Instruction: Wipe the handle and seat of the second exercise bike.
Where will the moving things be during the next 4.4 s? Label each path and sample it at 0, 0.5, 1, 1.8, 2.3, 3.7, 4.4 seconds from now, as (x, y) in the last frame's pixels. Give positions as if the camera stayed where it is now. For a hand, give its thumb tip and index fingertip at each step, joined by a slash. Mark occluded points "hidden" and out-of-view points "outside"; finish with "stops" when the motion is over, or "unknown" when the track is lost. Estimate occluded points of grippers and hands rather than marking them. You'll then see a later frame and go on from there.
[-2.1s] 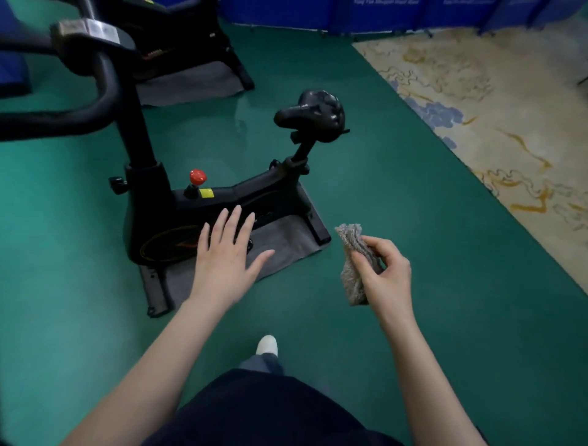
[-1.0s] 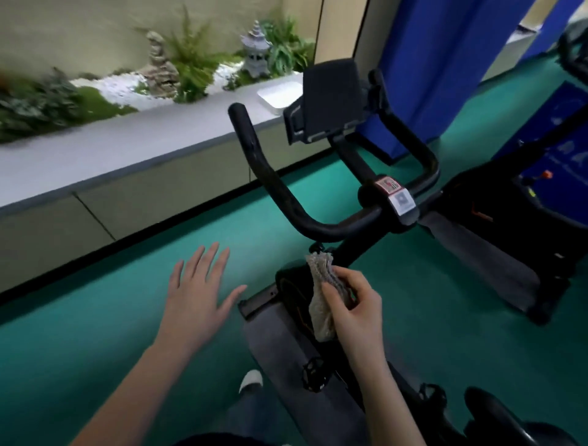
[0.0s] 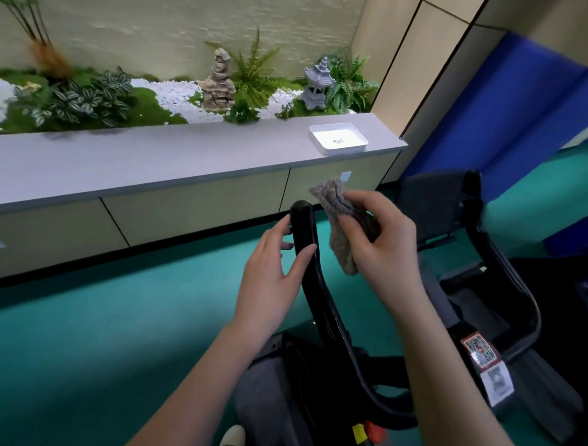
gray cleaning cloth: (344, 223) (310, 201) (315, 210) (341, 240) (318, 230) (325, 272) (335, 247)
left hand: (316, 246)/(296, 214) (309, 243)/(294, 218) (308, 245)/(294, 217) (304, 262)/(293, 232) (302, 262)/(292, 233) (302, 267)/(295, 239) (309, 268)/(298, 247)
right hand: (344, 215)/(337, 196) (301, 191)/(289, 191) (303, 197)/(294, 188) (338, 224)/(336, 213) (322, 217)/(314, 204) (323, 262)/(311, 242) (329, 244)/(326, 227)

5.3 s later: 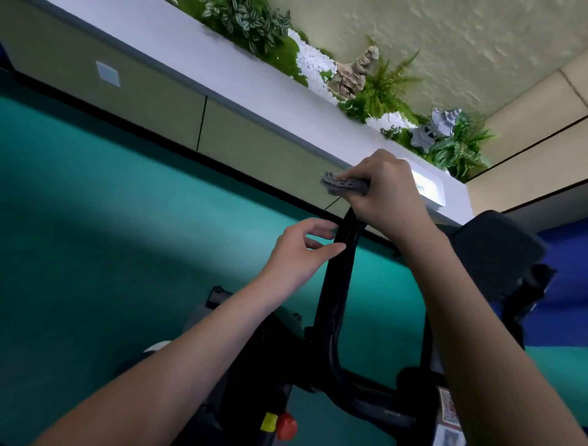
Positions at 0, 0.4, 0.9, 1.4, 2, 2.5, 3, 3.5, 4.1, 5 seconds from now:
gray cleaning cloth: (348, 186) (336, 216) (365, 238) (370, 284) (357, 298) (356, 275) (346, 309) (359, 269) (345, 250) (340, 344)
left hand: (344, 242)/(340, 227) (340, 258)/(335, 241) (337, 274)/(333, 249) (333, 279)/(334, 247) (322, 234)/(360, 218) (330, 224)/(370, 213) (331, 224)/(369, 213) (331, 224)/(369, 214) (333, 219)/(369, 209) (313, 288)/(350, 265)
right hand: (343, 186)/(338, 180) (341, 219)/(331, 211) (368, 243)/(366, 226) (370, 274)/(374, 257) (356, 282)/(357, 274) (355, 260)/(350, 251) (337, 296)/(335, 284) (356, 260)/(356, 244) (341, 243)/(333, 235) (340, 335)/(336, 315)

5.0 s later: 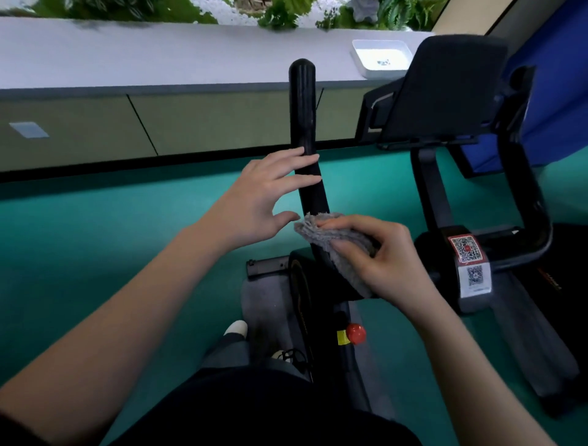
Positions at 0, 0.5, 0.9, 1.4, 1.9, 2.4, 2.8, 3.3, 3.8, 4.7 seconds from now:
gray cleaning cloth: (335, 248) (352, 242) (367, 248) (370, 259) (358, 261) (365, 276) (327, 277) (288, 241) (310, 279) (402, 302)
left hand: (296, 215)/(316, 176) (301, 218)/(316, 178) (302, 223)/(319, 181) (302, 223)/(319, 180) (301, 224)/(318, 183) (303, 221)/(318, 181) (303, 219)/(316, 181) (305, 214)/(316, 182) (306, 216)/(317, 181) (335, 281)/(341, 254)
right hand: (333, 241)/(319, 226) (345, 229)/(343, 223) (355, 233)/(354, 228) (342, 251)/(338, 248) (346, 254)/(341, 241) (365, 266)/(369, 249) (330, 283)/(340, 271) (289, 241)/(301, 243) (315, 287)/(322, 289) (404, 300)/(417, 294)

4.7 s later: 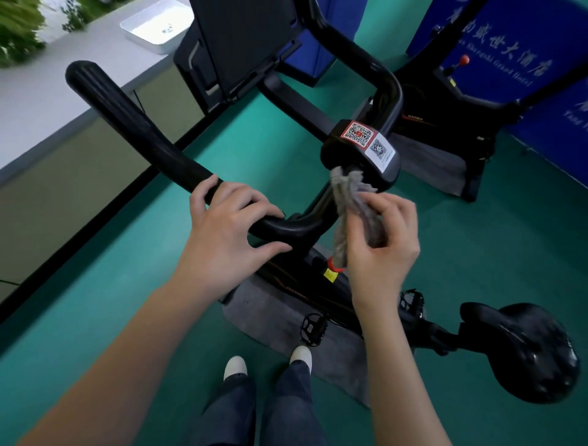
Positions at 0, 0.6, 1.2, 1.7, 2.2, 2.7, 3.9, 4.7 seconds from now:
gray cleaning cloth: (354, 213) (355, 185) (351, 215) (345, 217) (311, 245) (377, 192) (291, 203) (384, 253)
left hand: (295, 244)/(281, 218) (299, 242)/(285, 220) (302, 247)/(282, 221) (300, 245)/(283, 220) (297, 244)/(281, 220) (295, 243)/(282, 218) (296, 243)/(273, 210) (319, 273)/(319, 227)
right hand: (353, 210)/(358, 198) (354, 185)/(354, 172) (349, 217)/(359, 209) (342, 203)/(349, 198) (306, 239)/(318, 219) (377, 186)/(376, 172) (293, 199)/(285, 199) (388, 236)/(391, 225)

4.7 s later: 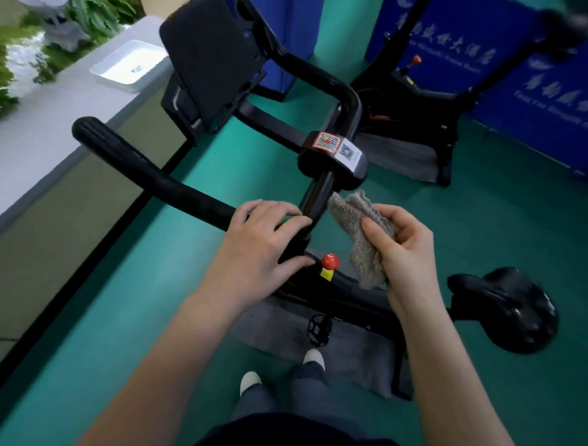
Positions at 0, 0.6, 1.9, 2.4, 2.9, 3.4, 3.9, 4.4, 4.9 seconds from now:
gray cleaning cloth: (361, 235) (512, 382) outside outside (537, 259) (481, 274) (494, 271) (494, 301) (514, 302)
left hand: (311, 262)/(304, 223) (437, 358)/(434, 312) (559, 352)/(526, 311) (540, 330)/(491, 302) (577, 317)/(515, 314) (573, 330)/(510, 323) (558, 330)/(506, 323) (557, 327)/(508, 329) (557, 327)/(509, 329)
right hand: (362, 220)/(362, 210) (515, 362)/(525, 357) outside outside (538, 260)/(533, 256) (488, 271)/(483, 273) (498, 269)/(492, 271) (498, 297)/(493, 299) (517, 296)/(514, 302)

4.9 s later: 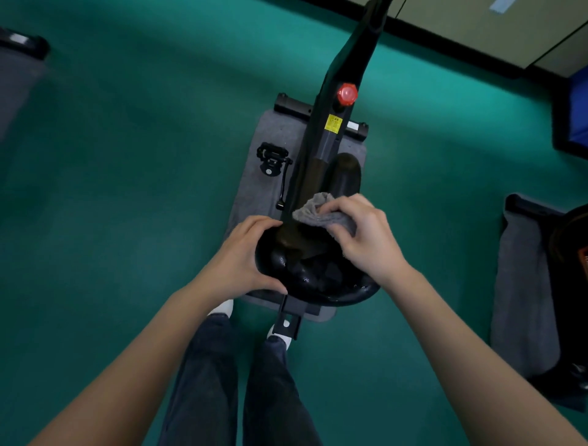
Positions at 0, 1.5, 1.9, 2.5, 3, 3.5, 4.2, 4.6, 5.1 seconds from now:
gray cleaning cloth: (322, 214) (384, 286) (357, 318) (342, 300) (382, 284) (290, 239) (288, 211) (270, 219) (278, 261)
left hand: (291, 294)/(283, 224) (289, 292)/(284, 225) (289, 294)/(285, 224) (273, 281)/(282, 222) (271, 279)/(278, 222) (268, 277)/(267, 229) (270, 276)/(260, 238) (270, 277)/(258, 244) (277, 283)/(260, 247)
right hand: (332, 226)/(323, 214) (380, 284)/(389, 278) (359, 314)/(375, 314) (334, 302)/(347, 297) (386, 282)/(395, 273) (286, 251)/(289, 236) (290, 209)/(281, 201) (275, 216)/(267, 210) (284, 263)/(272, 262)

